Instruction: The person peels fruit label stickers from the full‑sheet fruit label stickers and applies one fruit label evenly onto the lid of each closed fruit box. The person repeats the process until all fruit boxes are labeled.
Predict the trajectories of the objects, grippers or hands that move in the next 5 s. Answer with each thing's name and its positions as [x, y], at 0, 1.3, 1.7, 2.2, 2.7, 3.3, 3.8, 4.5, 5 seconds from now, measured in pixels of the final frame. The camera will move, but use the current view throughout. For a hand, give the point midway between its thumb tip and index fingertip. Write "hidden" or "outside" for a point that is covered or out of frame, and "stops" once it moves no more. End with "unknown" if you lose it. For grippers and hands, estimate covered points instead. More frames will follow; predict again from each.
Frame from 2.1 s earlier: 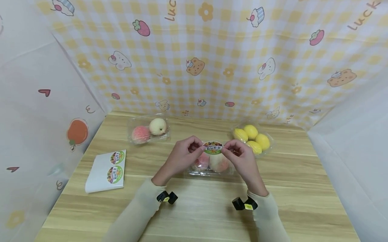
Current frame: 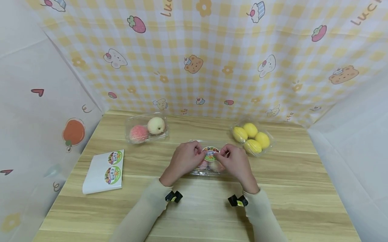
left hand: [202, 154] [202, 155] [201, 155] [205, 155] [205, 156] [192, 154] [186, 161] [185, 166] [185, 167]
right hand: [216, 157] [215, 158] [215, 158] [212, 157] [213, 158] [223, 158] [227, 162] [228, 171] [228, 171]

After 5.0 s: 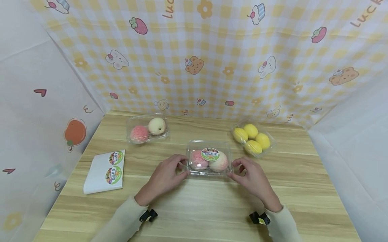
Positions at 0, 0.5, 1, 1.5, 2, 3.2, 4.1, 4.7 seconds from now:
oval fruit label sticker: [210, 155] [209, 152] [208, 147] [207, 142] [207, 137] [206, 126] [207, 122] [206, 121]
clear plastic box with two pink peaches: [209, 159] [208, 157] [206, 152] [206, 147] [205, 141] [205, 131] [205, 127] [205, 126]
left hand: [186, 167] [185, 164] [184, 158] [185, 152] [185, 146] [187, 135] [187, 131] [187, 130]
right hand: [229, 172] [227, 169] [225, 163] [224, 158] [222, 153] [220, 140] [220, 136] [220, 134]

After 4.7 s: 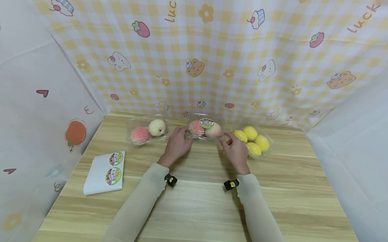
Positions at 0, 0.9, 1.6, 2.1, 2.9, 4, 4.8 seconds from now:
left hand: [187, 132] [186, 135] [163, 138] [134, 135] [122, 136] [121, 139] [125, 143]
right hand: [220, 136] [220, 137] [202, 141] [185, 141] [168, 138] [167, 131] [169, 135]

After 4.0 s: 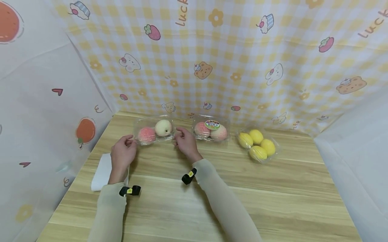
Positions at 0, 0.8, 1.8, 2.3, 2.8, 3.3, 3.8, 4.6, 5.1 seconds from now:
clear plastic box with a pink peach and a pale fruit: [155, 131] [157, 136] [163, 146] [167, 150] [172, 155] [181, 159] [190, 160] [202, 161] [206, 162]
left hand: [129, 138] [133, 142] [138, 150] [142, 156] [148, 160] [157, 163] [165, 164] [177, 163] [181, 163]
right hand: [173, 132] [175, 136] [181, 145] [186, 149] [192, 154] [202, 159] [211, 161] [223, 165] [228, 165]

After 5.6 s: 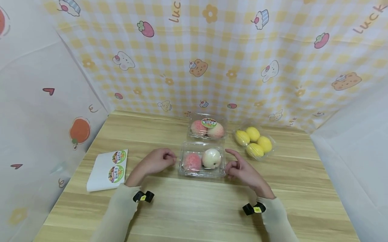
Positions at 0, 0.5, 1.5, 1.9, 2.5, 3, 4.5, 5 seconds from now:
white sheet of fruit label stickers: [108, 171] [108, 171] [107, 173] [115, 171] [135, 166] [151, 165] [195, 175] [195, 177]
oval fruit label sticker: [119, 157] [119, 157] [119, 157] [130, 159] [149, 152] [164, 149] [208, 162] [209, 164]
left hand: [172, 160] [131, 156] [100, 161] [104, 157] [134, 155] [150, 151] [194, 165] [196, 168]
right hand: [226, 161] [226, 161] [225, 161] [225, 161] [226, 161] [225, 161] [210, 156] [206, 158]

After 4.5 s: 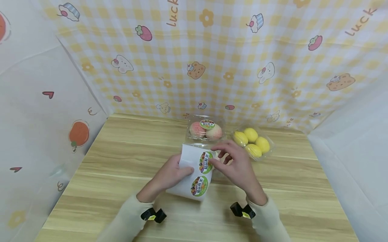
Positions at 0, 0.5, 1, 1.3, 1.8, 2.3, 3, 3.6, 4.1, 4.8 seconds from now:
left hand: [193, 166] [195, 169] [197, 164] [194, 162] [194, 161] [193, 159] [191, 158] stops

